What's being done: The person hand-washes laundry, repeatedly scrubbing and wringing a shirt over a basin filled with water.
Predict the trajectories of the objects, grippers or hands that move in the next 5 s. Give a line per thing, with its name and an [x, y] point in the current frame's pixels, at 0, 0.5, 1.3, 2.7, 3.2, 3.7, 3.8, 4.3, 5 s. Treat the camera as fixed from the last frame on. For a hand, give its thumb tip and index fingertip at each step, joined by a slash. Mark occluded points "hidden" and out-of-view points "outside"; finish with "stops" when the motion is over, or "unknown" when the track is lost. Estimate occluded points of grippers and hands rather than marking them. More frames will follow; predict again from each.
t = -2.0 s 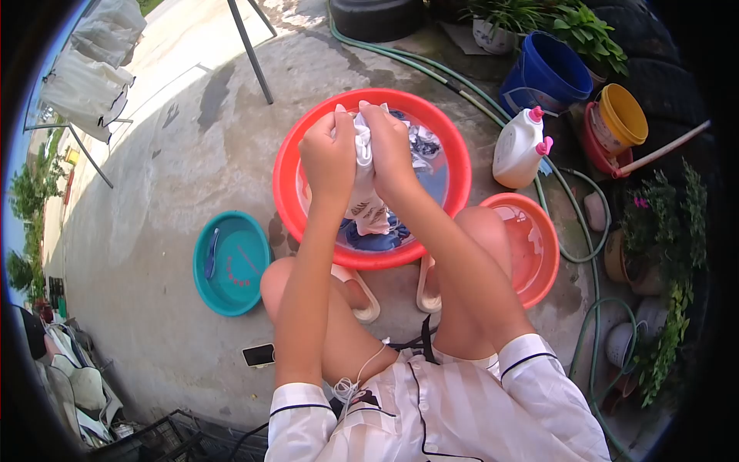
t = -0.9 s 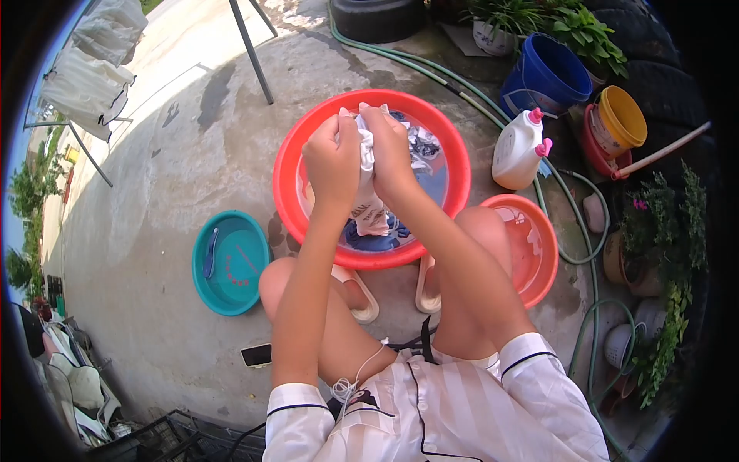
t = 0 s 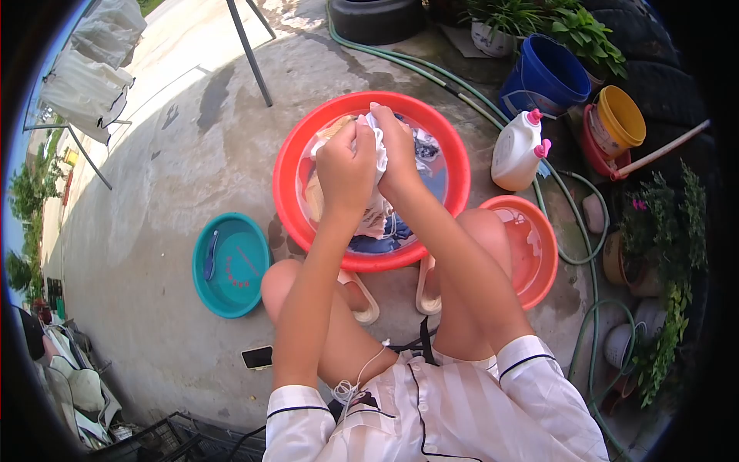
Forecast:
white shirt with black lettering: [376, 185] [373, 185] [356, 184] [378, 181] [366, 181] [359, 184] [375, 184] [356, 183] [378, 180]
left hand: [363, 121]/[365, 142] [359, 116]/[361, 137] [329, 109]/[338, 130] [367, 117]/[367, 137] [351, 112]/[355, 134] [329, 109]/[340, 131] [360, 119]/[363, 140] [327, 110]/[336, 133] [365, 125]/[369, 142]
right hand: [376, 106]/[369, 126] [374, 105]/[367, 125] [362, 113]/[352, 137] [380, 101]/[371, 118] [370, 107]/[360, 126] [361, 111]/[351, 134] [376, 106]/[366, 126] [359, 113]/[345, 135] [379, 104]/[372, 123]

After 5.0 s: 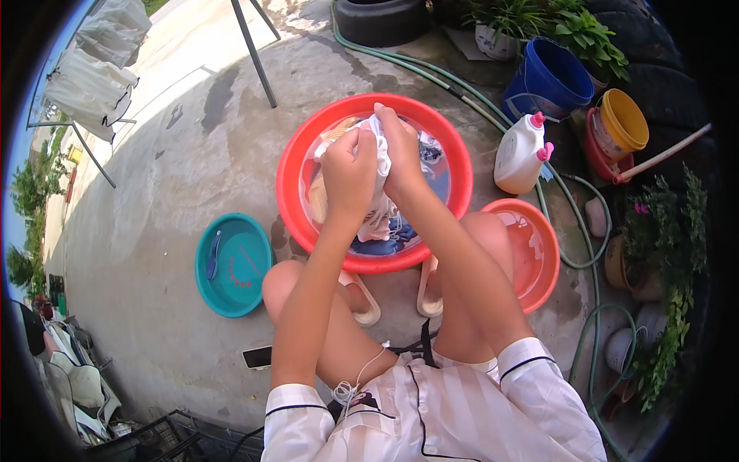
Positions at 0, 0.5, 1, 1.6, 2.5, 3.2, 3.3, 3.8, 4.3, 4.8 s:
white shirt with black lettering: [380, 182] [369, 180] [367, 167] [373, 159] [357, 152] [351, 150] [350, 152] [348, 138] [331, 153] [360, 165]
left hand: [367, 128]/[371, 144] [349, 114]/[360, 139] [318, 119]/[344, 129] [331, 146]/[350, 143] [317, 128]/[340, 124] [312, 116]/[323, 103] [311, 118]/[317, 105] [282, 107]/[296, 95] [318, 125]/[338, 119] [313, 118]/[340, 120]
right hand: [381, 107]/[374, 126] [390, 107]/[371, 119] [408, 87]/[392, 95] [414, 89]/[408, 76] [389, 125]/[397, 97] [378, 137]/[388, 87] [384, 136]/[389, 86] [392, 120]/[403, 74] [329, 185]/[324, 156] [334, 159]/[330, 139]

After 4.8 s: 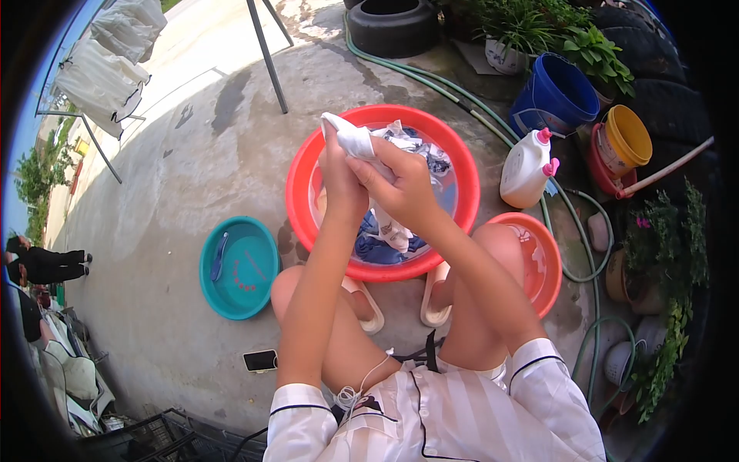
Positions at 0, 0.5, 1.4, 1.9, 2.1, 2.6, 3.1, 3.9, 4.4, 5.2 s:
white shirt with black lettering: [379, 176] [380, 180] [392, 183] [390, 184] [384, 187] [385, 183] [394, 177] [367, 182] [370, 185] [400, 184]
left hand: [333, 128]/[359, 131] [334, 124]/[369, 124] [366, 130]/[388, 138] [360, 129]/[385, 142] [349, 129]/[377, 138] [355, 131]/[377, 134] [370, 119]/[394, 132] [328, 117]/[353, 125] [330, 116]/[356, 128] [382, 136]/[392, 147]
right hand: [356, 168]/[353, 149] [372, 139]/[365, 131] [389, 124]/[377, 122] [387, 132]/[375, 129] [381, 140]/[369, 136] [385, 134]/[371, 133] [398, 120]/[385, 116] [363, 146]/[352, 143] [365, 146]/[353, 147] [398, 126]/[384, 127]

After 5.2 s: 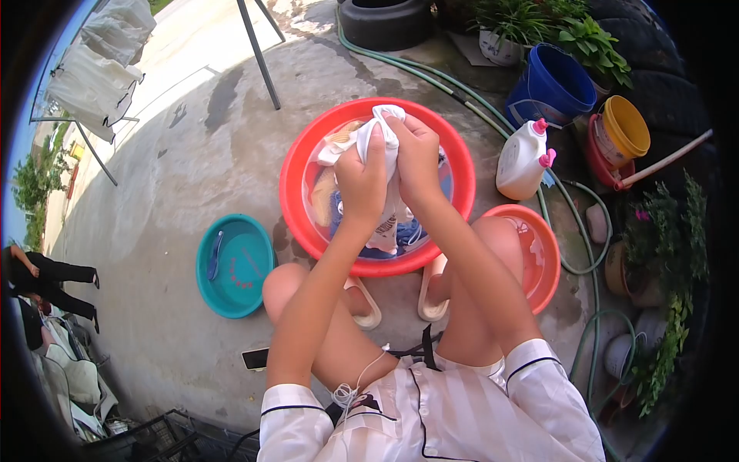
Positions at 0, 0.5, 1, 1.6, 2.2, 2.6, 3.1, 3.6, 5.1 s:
white shirt with black lettering: [391, 177] [388, 177] [384, 177] [390, 178] [394, 161] [373, 182] [386, 182] [373, 161] [373, 130]
left hand: [371, 127]/[383, 139] [366, 119]/[377, 134] [361, 118]/[371, 132] [375, 121]/[379, 139] [397, 146]/[389, 158] [347, 114]/[355, 130] [369, 123]/[374, 132] [328, 108]/[346, 111] [336, 111]/[319, 101]
right hand: [388, 116]/[374, 118] [384, 119]/[371, 121] [380, 122]/[367, 124] [384, 117]/[373, 117] [388, 119]/[375, 121] [370, 133]/[358, 135] [384, 124]/[370, 124] [399, 100]/[386, 99] [436, 80]/[430, 66]

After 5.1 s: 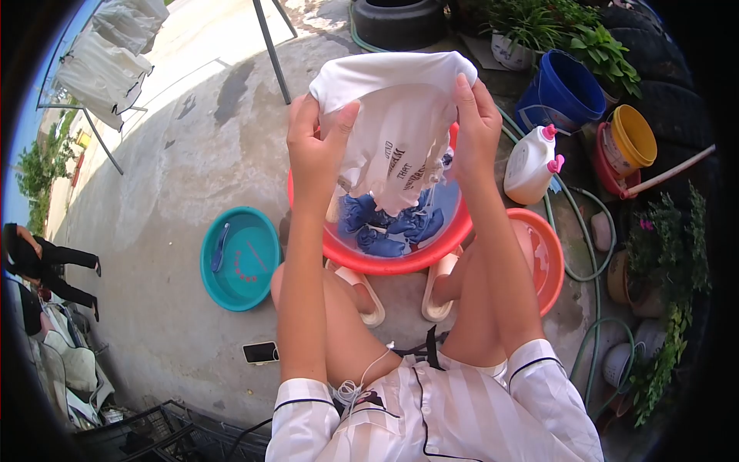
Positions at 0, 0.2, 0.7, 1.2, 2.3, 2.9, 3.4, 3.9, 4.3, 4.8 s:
white shirt with black lettering: [391, 127] [398, 120] [383, 168] [399, 185] [395, 178] [365, 173] [363, 172] [365, 172] [386, 177] [411, 177]
left hand: [355, 107]/[338, 96] [379, 123]/[345, 84] [344, 128]/[332, 102] [357, 149]/[349, 143] [350, 112]/[380, 116] [337, 108]/[364, 120] [340, 110]/[361, 122] [334, 114]/[349, 126] [353, 114]/[369, 117] [387, 123]/[412, 125]
right hand: [455, 82]/[449, 68] [422, 91]/[442, 58] [422, 138]/[439, 100] [444, 163]/[438, 143] [385, 124]/[393, 137] [348, 166]/[363, 170] [351, 161]/[363, 166] [344, 171]/[359, 180] [377, 132]/[379, 154] [418, 101]/[408, 126]

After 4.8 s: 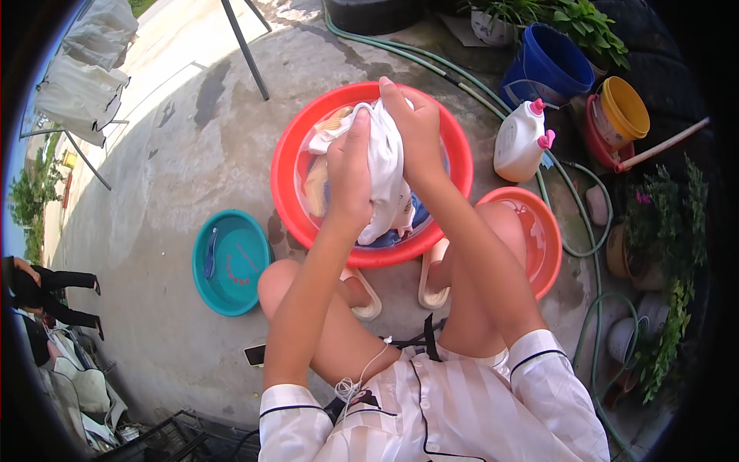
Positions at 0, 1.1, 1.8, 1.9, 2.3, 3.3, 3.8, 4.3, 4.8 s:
white shirt with black lettering: [386, 170] [387, 174] [395, 170] [374, 173] [410, 160] [400, 164] stops
left hand: [353, 114]/[382, 112] [357, 115]/[381, 126] [372, 120]/[393, 130] [338, 111]/[363, 125] [385, 127]/[404, 143] [378, 117]/[397, 140] [378, 117]/[397, 140] [377, 119]/[397, 144] [381, 115]/[397, 137]
right hand: [387, 85]/[379, 113] [381, 89]/[373, 116] [389, 84]/[379, 111] [365, 103]/[361, 129] [396, 83]/[388, 108] [391, 87]/[385, 108] [391, 86]/[383, 106] [389, 87]/[382, 106] [393, 85]/[384, 100]

